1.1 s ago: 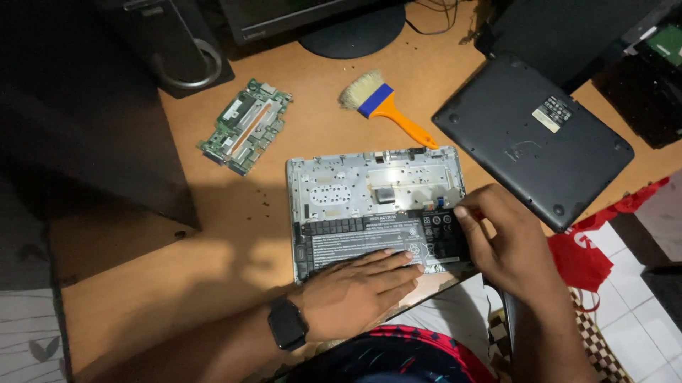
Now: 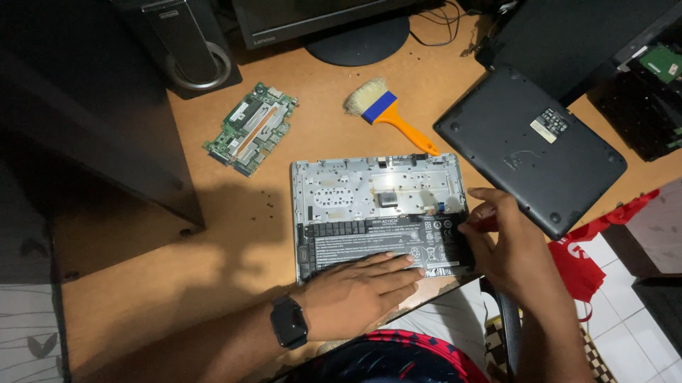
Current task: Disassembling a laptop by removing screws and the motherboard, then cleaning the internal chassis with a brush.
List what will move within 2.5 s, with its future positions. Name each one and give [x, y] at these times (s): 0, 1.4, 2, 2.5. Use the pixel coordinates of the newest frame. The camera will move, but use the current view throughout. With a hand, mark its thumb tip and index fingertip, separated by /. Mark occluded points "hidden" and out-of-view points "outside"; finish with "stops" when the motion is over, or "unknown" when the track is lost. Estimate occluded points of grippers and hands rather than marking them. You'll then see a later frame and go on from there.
right hand: [464, 235]/[473, 195] [461, 227]/[477, 219] [474, 231]/[485, 229] [471, 235]/[479, 235]

